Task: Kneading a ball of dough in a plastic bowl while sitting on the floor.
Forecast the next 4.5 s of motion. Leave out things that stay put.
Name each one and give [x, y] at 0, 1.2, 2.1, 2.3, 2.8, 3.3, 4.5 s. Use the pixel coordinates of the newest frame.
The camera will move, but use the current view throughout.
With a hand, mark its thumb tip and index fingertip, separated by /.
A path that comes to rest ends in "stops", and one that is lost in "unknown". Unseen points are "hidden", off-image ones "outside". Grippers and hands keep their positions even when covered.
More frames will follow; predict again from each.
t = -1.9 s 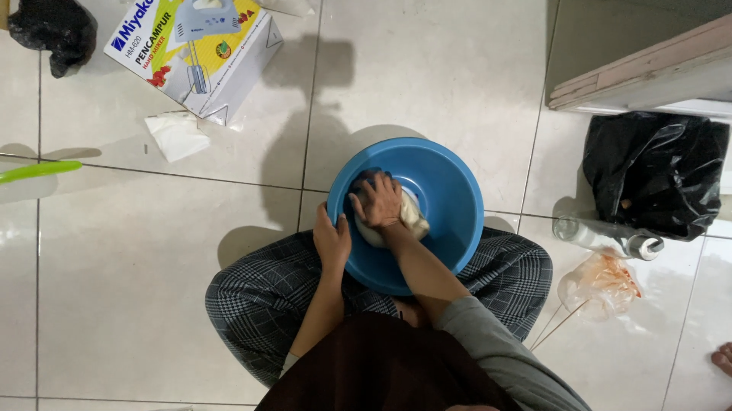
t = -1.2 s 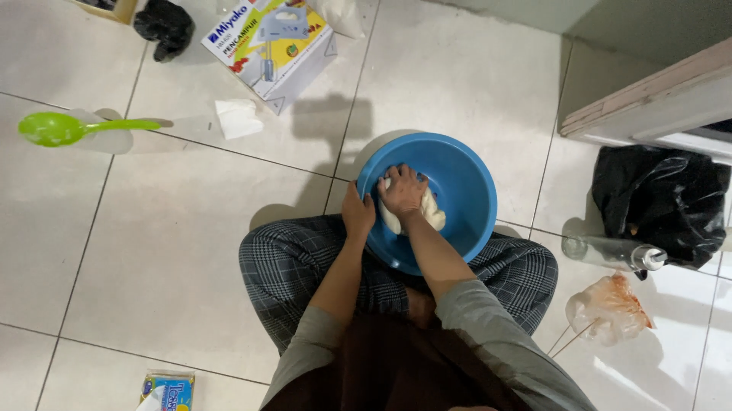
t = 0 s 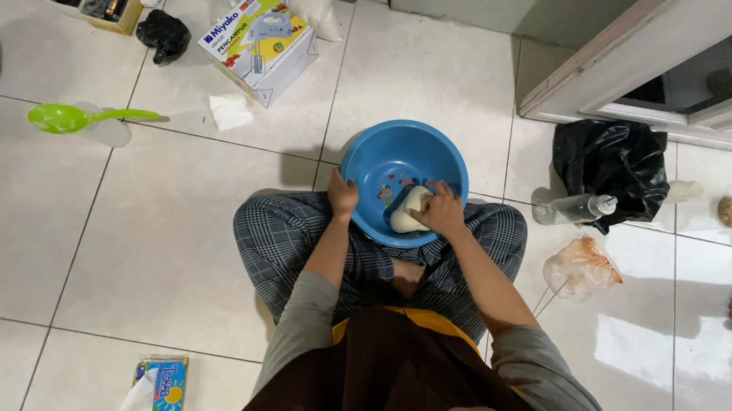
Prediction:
white dough ball: [412, 211] [399, 192] [401, 183] [402, 189] [405, 203] [398, 223] [401, 210]
left hand: [349, 179]/[339, 169] [355, 180]/[346, 173] [358, 179]/[348, 175] [359, 181]/[349, 175] [358, 181]/[350, 172] [348, 185]/[340, 175] [349, 187]/[342, 184]
right hand: [411, 210]/[427, 214] [370, 173]/[382, 170] [381, 150]/[386, 159] [385, 154]/[389, 161] [387, 181]/[384, 178] [390, 216]/[398, 205] [373, 193]/[384, 189]

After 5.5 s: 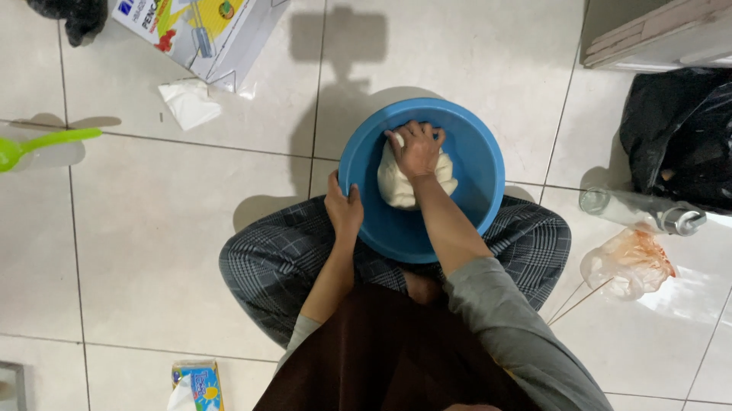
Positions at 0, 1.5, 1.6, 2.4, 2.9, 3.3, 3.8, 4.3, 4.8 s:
white dough ball: [413, 175] [414, 192] [412, 195] [415, 179] [418, 173] [419, 203] [421, 187] [417, 189] [411, 188]
left hand: [350, 184]/[340, 170] [358, 159]/[338, 146] [369, 154]/[346, 146] [370, 156]/[351, 150] [366, 156]/[348, 141] [362, 159]/[349, 144] [353, 158]/[340, 141] [356, 165]/[339, 147] [360, 166]/[346, 149]
right hand: [385, 133]/[396, 136] [414, 192]/[442, 146] [388, 174]/[408, 138] [385, 157]/[395, 155] [399, 138]/[405, 140] [404, 216]/[408, 187] [411, 205]/[425, 188] [414, 208]/[403, 183] [386, 181]/[409, 157]

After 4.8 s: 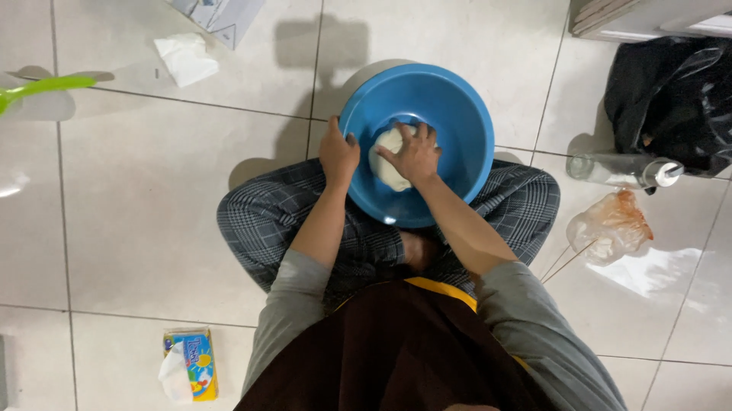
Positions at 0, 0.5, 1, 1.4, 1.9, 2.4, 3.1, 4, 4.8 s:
white dough ball: [399, 158] [402, 142] [398, 154] [393, 180] [398, 170] [402, 146] [399, 177] [410, 132] [381, 180]
left hand: [349, 135]/[335, 117] [350, 141]/[332, 123] [350, 134]/[338, 118] [352, 132]/[338, 117] [352, 133]/[340, 117] [350, 135]/[342, 122] [355, 129]/[340, 111] [352, 132]/[336, 113] [358, 119]/[340, 116]
right hand: [375, 149]/[398, 127] [384, 117]/[404, 109] [386, 140]/[402, 126] [384, 176]/[395, 163] [374, 170]/[381, 144] [386, 118]/[402, 108] [402, 176]/[405, 161] [460, 106]/[447, 112] [378, 192]/[373, 176]

